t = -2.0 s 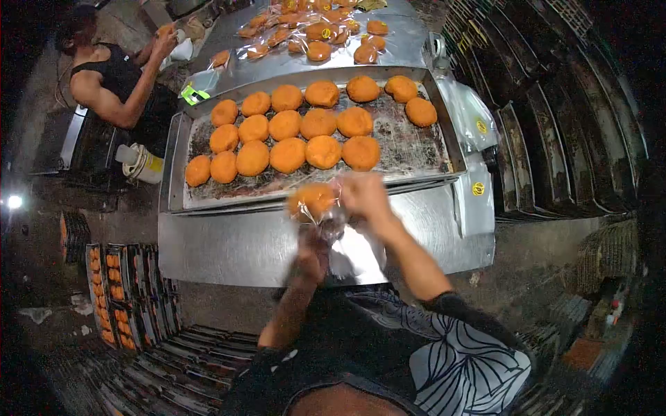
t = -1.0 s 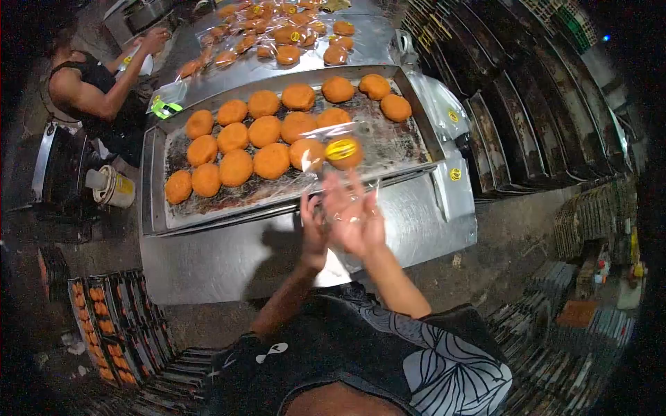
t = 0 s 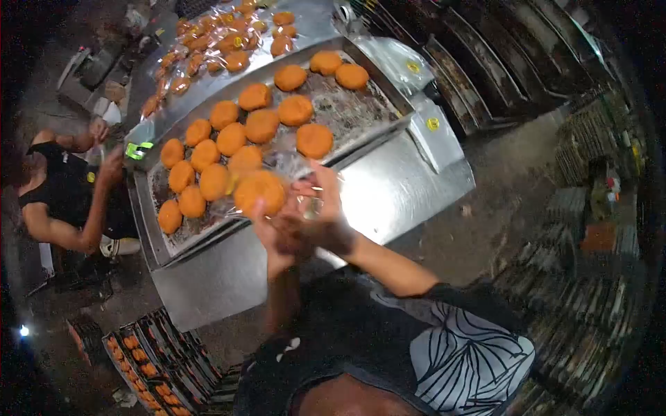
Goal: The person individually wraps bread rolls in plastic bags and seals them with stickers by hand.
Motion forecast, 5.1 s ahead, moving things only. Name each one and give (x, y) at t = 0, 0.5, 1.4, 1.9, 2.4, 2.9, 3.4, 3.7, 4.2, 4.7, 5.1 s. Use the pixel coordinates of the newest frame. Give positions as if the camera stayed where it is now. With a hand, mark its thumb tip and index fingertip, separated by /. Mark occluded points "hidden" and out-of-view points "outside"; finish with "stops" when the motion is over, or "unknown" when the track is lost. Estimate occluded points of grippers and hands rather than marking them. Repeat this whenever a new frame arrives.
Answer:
orange bread roll: (352, 76) (352, 76) (352, 76) (308, 105) (268, 214) (252, 95) hidden hidden hidden hidden hidden
orange bread roll: (314, 140) (314, 140) (314, 140) (314, 140) (314, 140) (314, 140) (314, 140) (314, 140) (302, 136) (270, 228) (278, 209)
clear plastic bag with yellow sticker: hidden (339, 216) (336, 142) (219, 232) (238, 195) (254, 90) hidden hidden hidden hidden hidden
clear plastic bag with yellow sticker: hidden hidden hidden hidden hidden hidden (355, 205) (337, 210) (201, 232) (231, 210) (243, 181)
left hand: (272, 203)/(284, 182) (360, 227)/(359, 224) (333, 189)/(330, 171) (219, 241)/(217, 226) (245, 211)/(247, 191) (355, 237)/(351, 231) (361, 220)/(357, 215) (358, 218)/(353, 214) (202, 234)/(203, 221) (234, 224)/(241, 201) (266, 210)/(271, 191)
right hand: (281, 208)/(294, 165) (341, 217)/(338, 209) (359, 154)/(339, 149) (312, 109)/(312, 95) (275, 224)/(269, 180) (271, 106)/(272, 86) (368, 229)/(364, 222) (358, 196)/(346, 196) (295, 158)/(301, 129) (282, 242)/(268, 201) (292, 226)/(305, 179)

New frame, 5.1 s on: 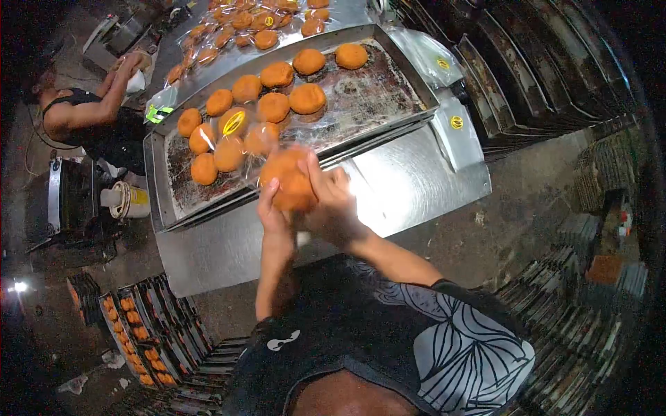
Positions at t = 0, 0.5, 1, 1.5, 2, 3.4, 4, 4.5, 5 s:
orange bread roll: (261, 138) (261, 138) (261, 138) (261, 138) (261, 138) (258, 140) (222, 196) (275, 185) hidden
clear plastic bag with yellow sticker: (256, 146) (296, 170) hidden hidden hidden hidden hidden hidden hidden
clear plastic bag with yellow sticker: hidden hidden (353, 209) (350, 205) (294, 177) (203, 226) (187, 220) (273, 186) hidden
left hand: (275, 177)/(284, 160) (321, 198)/(321, 188) (351, 220)/(352, 211) (360, 217)/(359, 216) (288, 201)/(271, 186) (201, 224)/(205, 213) (183, 223)/(193, 200) (276, 204)/(298, 203) (321, 238)/(321, 231)
right hand: (300, 197)/(319, 150) (320, 151)/(321, 145) (367, 242)/(362, 234) (368, 222)/(364, 216) (343, 171)/(317, 159) (273, 151)/(255, 137) (225, 226)/(210, 217) (289, 205)/(309, 171) (351, 241)/(346, 230)

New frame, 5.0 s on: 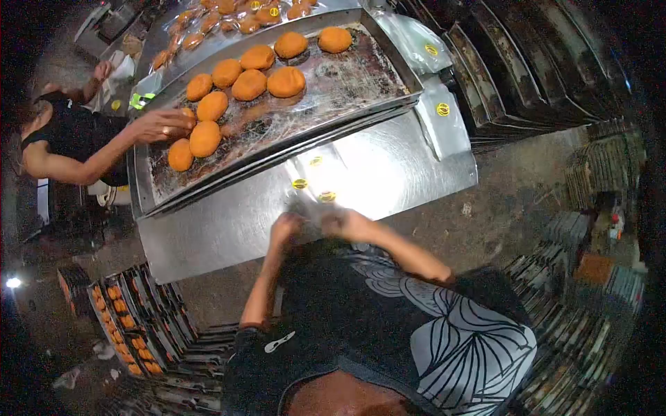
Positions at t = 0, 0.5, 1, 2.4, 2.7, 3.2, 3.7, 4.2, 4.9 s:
clear plastic bag with yellow sticker: (310, 200) (322, 208) (203, 167) hidden hidden hidden hidden hidden hidden
clear plastic bag with yellow sticker: hidden hidden hidden (329, 186) (337, 191) (355, 194) (331, 194) (323, 187) (257, 120)
left hand: (297, 225)/(296, 217) (334, 222)/(331, 215) (198, 177)/(199, 166) (317, 203)/(305, 196) (320, 206)/(303, 192) (346, 198)/(344, 182) (332, 211)/(329, 203) (327, 195)/(329, 191) (264, 132)/(262, 120)
right hand: (324, 228)/(320, 217) (340, 223)/(338, 210) (224, 180)/(218, 169) (334, 172)/(354, 159) (362, 178)/(364, 177) (364, 173)/(358, 156) (347, 197)/(343, 177) (332, 201)/(333, 188) (292, 123)/(274, 127)

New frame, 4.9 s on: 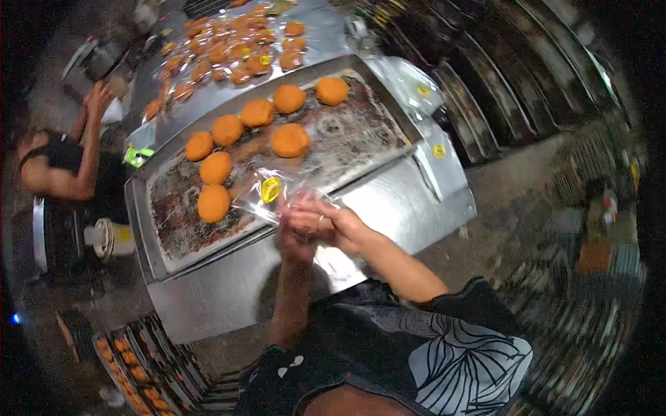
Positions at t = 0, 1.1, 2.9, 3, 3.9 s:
orange bread roll: (332, 90) (283, 255) hidden hidden hidden
orange bread roll: (289, 140) (289, 140) (289, 140) (289, 140) (246, 226)
clear plastic bag with yellow sticker: (279, 196) (228, 266) hidden hidden hidden
clear plastic bag with yellow sticker: hidden hidden (290, 196) (268, 199) (236, 226)
left hand: (289, 210)/(281, 193) (253, 271)/(235, 246) (341, 256)/(328, 243) (275, 233)/(264, 219) (234, 244)/(258, 219)
right hand: (317, 199)/(296, 201) (290, 281)/(310, 251) (335, 199)/(318, 192) (309, 210)/(284, 202) (267, 258)/(279, 213)

